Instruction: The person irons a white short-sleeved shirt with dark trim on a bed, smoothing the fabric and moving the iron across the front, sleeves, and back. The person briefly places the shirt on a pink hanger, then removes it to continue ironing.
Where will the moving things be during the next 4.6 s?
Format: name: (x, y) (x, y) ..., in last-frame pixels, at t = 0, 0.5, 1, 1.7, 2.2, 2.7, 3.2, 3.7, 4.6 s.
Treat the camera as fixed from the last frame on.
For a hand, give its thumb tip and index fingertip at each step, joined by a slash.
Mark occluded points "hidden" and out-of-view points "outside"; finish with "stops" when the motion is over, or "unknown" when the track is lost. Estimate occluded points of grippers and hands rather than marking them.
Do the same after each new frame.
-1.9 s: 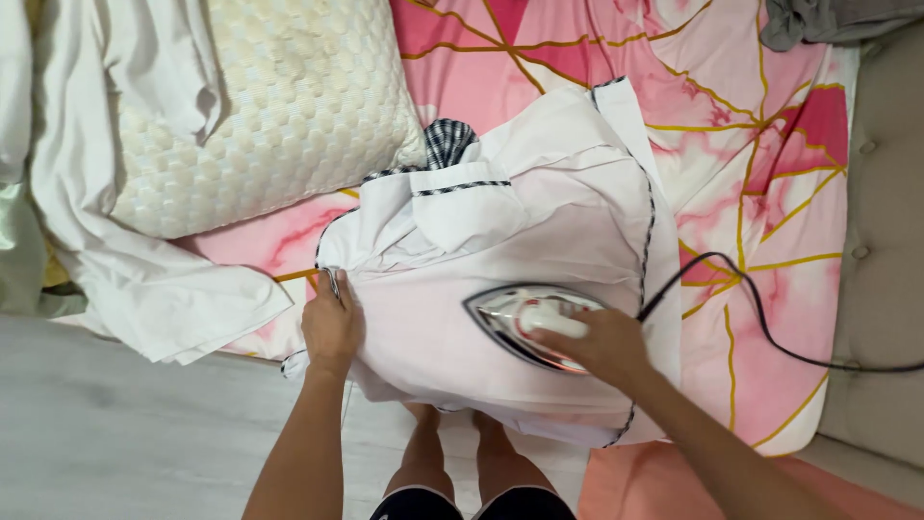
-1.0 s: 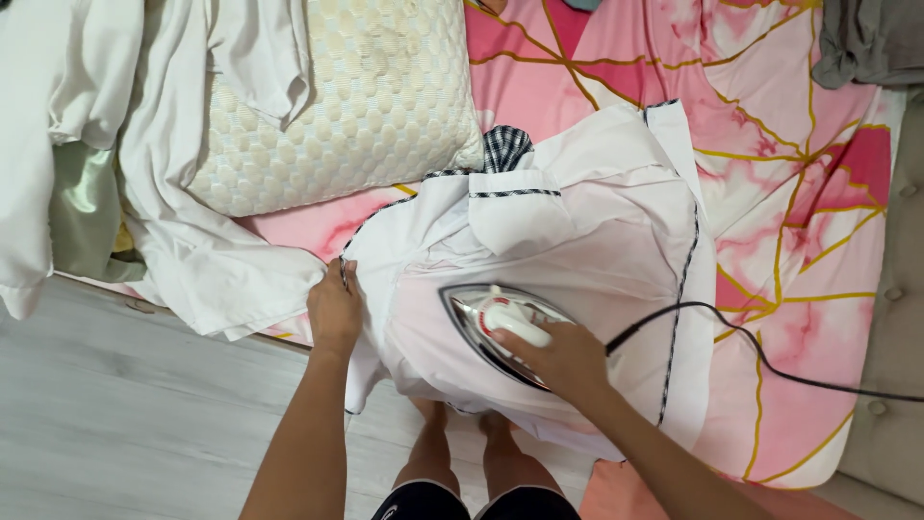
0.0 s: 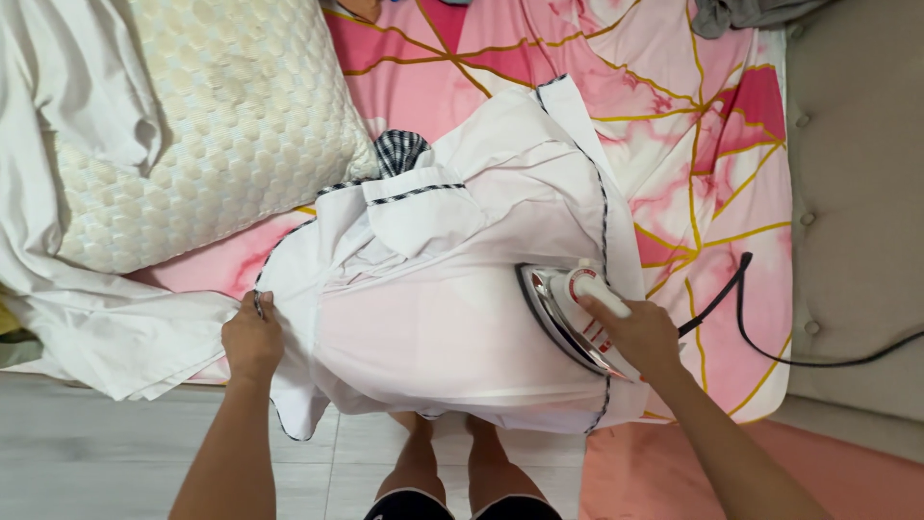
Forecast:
white shirt with dark checked trim: (455, 274) (456, 279) (454, 279) (476, 287) (487, 297) (492, 287) (491, 286) (492, 295) (492, 296)
white and chrome corded iron: (585, 318) (652, 343) (769, 243) (729, 250) (729, 250) (729, 250) (729, 250) (729, 250) (735, 240)
left hand: (265, 294)/(261, 304) (269, 296)/(264, 306) (289, 293)/(268, 285) (344, 284)/(335, 302) (376, 334)/(335, 307) (375, 245)/(352, 241) (360, 300)/(345, 276) (360, 315)/(341, 319) (499, 319)/(496, 306)
right hand: (582, 303)/(605, 334) (655, 321)/(670, 360) (744, 252)/(760, 273) (636, 326)/(638, 342) (629, 336)/(635, 351) (650, 275)/(650, 282) (644, 301)/(654, 329) (653, 319)/(656, 348) (674, 268)/(693, 246)

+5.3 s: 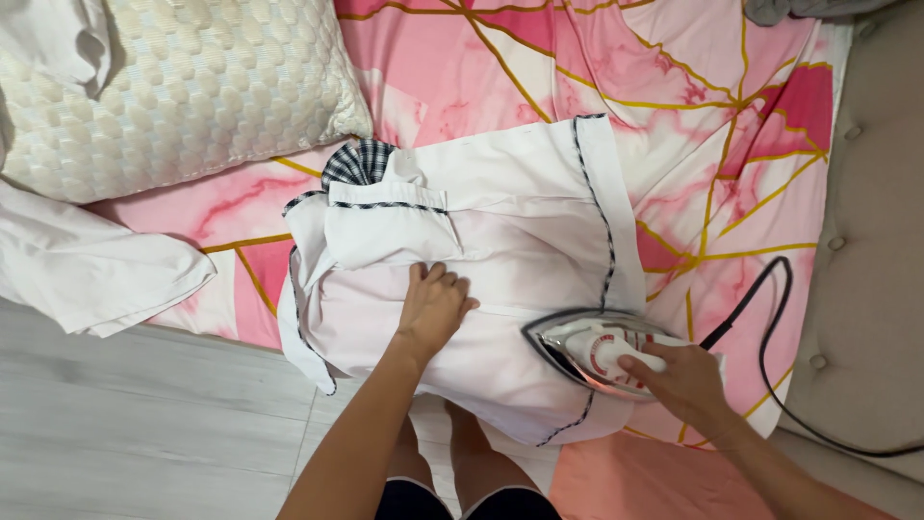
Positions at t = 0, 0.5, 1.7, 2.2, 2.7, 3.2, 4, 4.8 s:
white shirt with dark checked trim: (469, 277) (469, 277) (428, 277) (442, 274) (457, 280) (454, 287) (450, 294) (441, 283)
white and chrome corded iron: (614, 354) (531, 334) (317, 339) (343, 337) (668, 345) (643, 336) (627, 335) (498, 305)
left hand: (474, 300)/(460, 294) (409, 282)/(394, 276) (201, 302)/(207, 321) (273, 301)/(233, 276) (341, 287)/(298, 292) (309, 279)/(323, 272) (326, 277)/(335, 268) (311, 282)/(316, 273)
right hand: (622, 359)/(636, 346) (522, 337)/(545, 329) (295, 363)/(357, 335) (316, 358)/(370, 328) (668, 337)/(688, 357) (649, 337)/(662, 341) (630, 334)/(643, 324) (490, 323)/(523, 290)

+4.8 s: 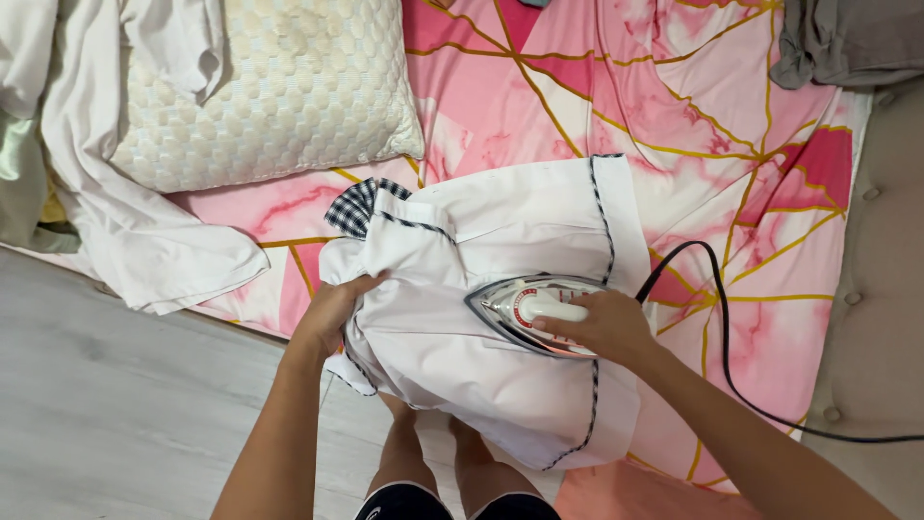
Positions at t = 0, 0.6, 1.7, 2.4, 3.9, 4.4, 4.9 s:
white shirt with dark checked trim: (484, 296) (489, 301) (473, 302) (462, 292) (479, 337) (481, 346) (482, 350)
white and chrome corded iron: (546, 315) (474, 308) (624, 377) (518, 350) (752, 324) stops
left hand: (380, 279)/(379, 273) (361, 280)/(359, 270) (322, 292)/(313, 290) (311, 292)/(305, 282) (395, 301)/(390, 307) (365, 333)/(361, 270) (393, 301)/(404, 307)
right hand: (538, 331)/(565, 307) (437, 329)/(485, 314) (629, 395)/(649, 390) (506, 367)/(532, 360) (581, 329)/(612, 289) (612, 218)/(617, 205) (654, 202)/(655, 197)

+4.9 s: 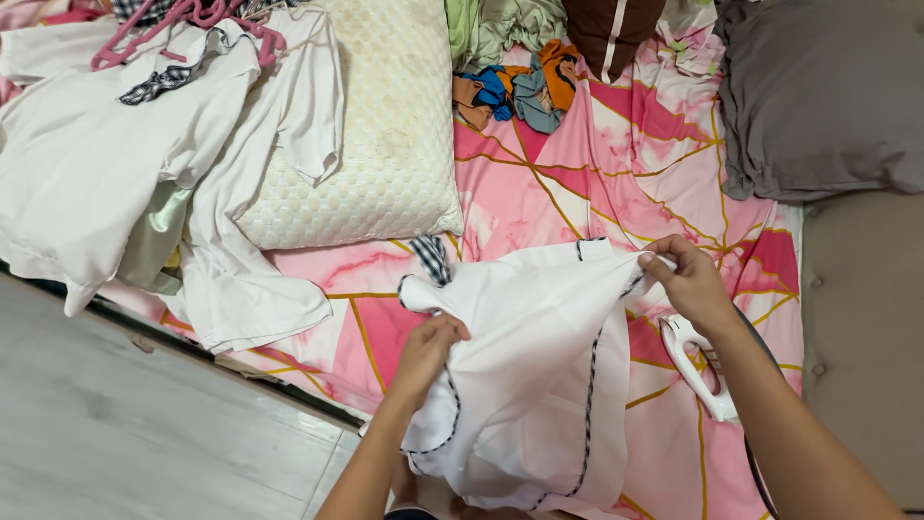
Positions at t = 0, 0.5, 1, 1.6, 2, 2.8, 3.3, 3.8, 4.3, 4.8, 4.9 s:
white shirt with dark checked trim: (527, 368) (539, 405) outside hidden outside (517, 410) (516, 378) (515, 381) (509, 385) (504, 378) (504, 377)
white and chrome corded iron: (707, 364) (707, 364) (707, 364) (707, 364) (707, 364) (707, 364) (707, 364) (737, 365) (605, 389) (566, 343) (576, 344)
left hand: (457, 331)/(466, 336) (463, 340)/(461, 330) (565, 501)/(551, 479) unknown
right hand: (644, 258)/(643, 255) (689, 328)/(691, 311) outside unknown

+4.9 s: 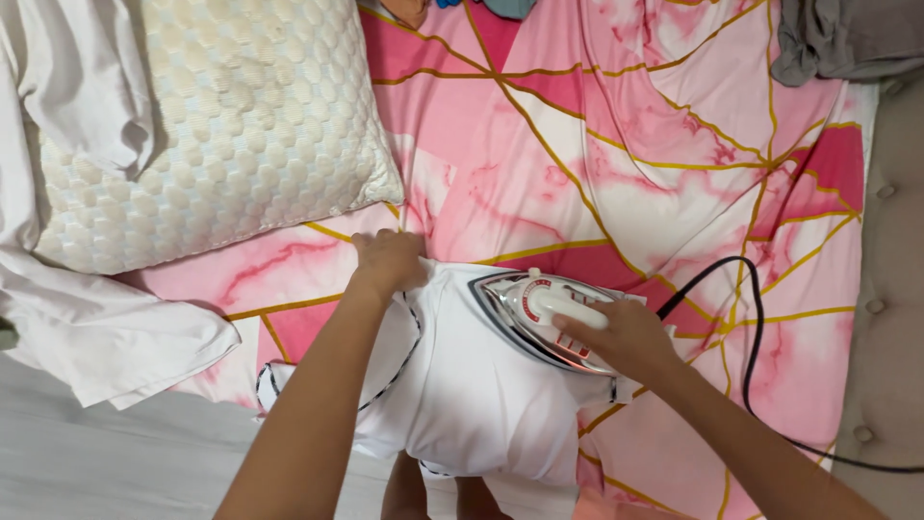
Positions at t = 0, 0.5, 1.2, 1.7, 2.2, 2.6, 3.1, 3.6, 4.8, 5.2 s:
white shirt with dark checked trim: (459, 373) (463, 374) (472, 371) (464, 367) (465, 373) (479, 370) (468, 399) (468, 396) outside outside
white and chrome corded iron: (556, 321) (547, 317) (631, 364) (593, 347) (594, 336) (623, 325) (769, 248) (740, 281) (728, 305) (728, 305)
left hand: (413, 275)/(420, 259) (415, 276)/(422, 258) (423, 274)/(424, 258) (418, 274)/(418, 259) (428, 270)/(425, 257) (432, 266)/(426, 249) (433, 377)/(357, 322) (381, 366)/(381, 359) unknown
right hand: (555, 321)/(575, 318) (540, 316)/(567, 314) (649, 352)/(658, 377) (620, 340)/(632, 370) (614, 323)/(629, 360) (647, 314)/(666, 358) (724, 276)/(759, 278) (660, 334)/(683, 312) outside (648, 466)/(553, 435)

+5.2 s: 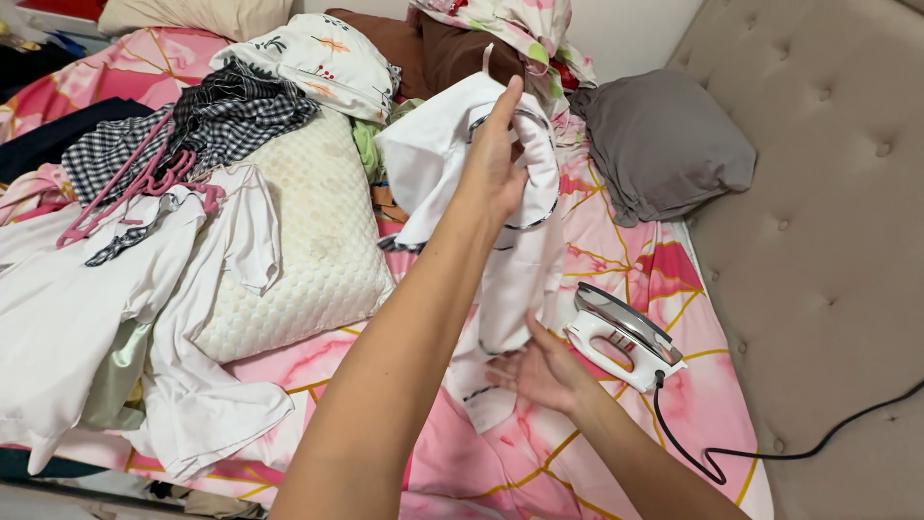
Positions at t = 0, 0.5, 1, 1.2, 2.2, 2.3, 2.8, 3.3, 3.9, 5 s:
white shirt with dark checked trim: (505, 253) (501, 267) (537, 256) (550, 271) (548, 123) (527, 174) (467, 294) (469, 297) (473, 300) (477, 291)
left hand: (513, 91)/(524, 107) (457, 142)/(441, 148) (420, 189)/(465, 207) (486, 222)/(500, 226) (474, 40)/(471, 56) (466, 115)/(463, 125) (417, 370)/(398, 371) (440, 378)/(435, 385) (433, 363)/(418, 371) (507, 384)/(494, 354)
right hand: (531, 319)/(497, 330) (631, 201)/(632, 173) (714, 177)/(710, 168) (734, 190)/(726, 181) (754, 89)/(760, 85) (684, 200)/(686, 192) (553, 445)/(552, 439) (549, 415)/(551, 440) (559, 425)/(565, 436) (601, 352)/(610, 327)

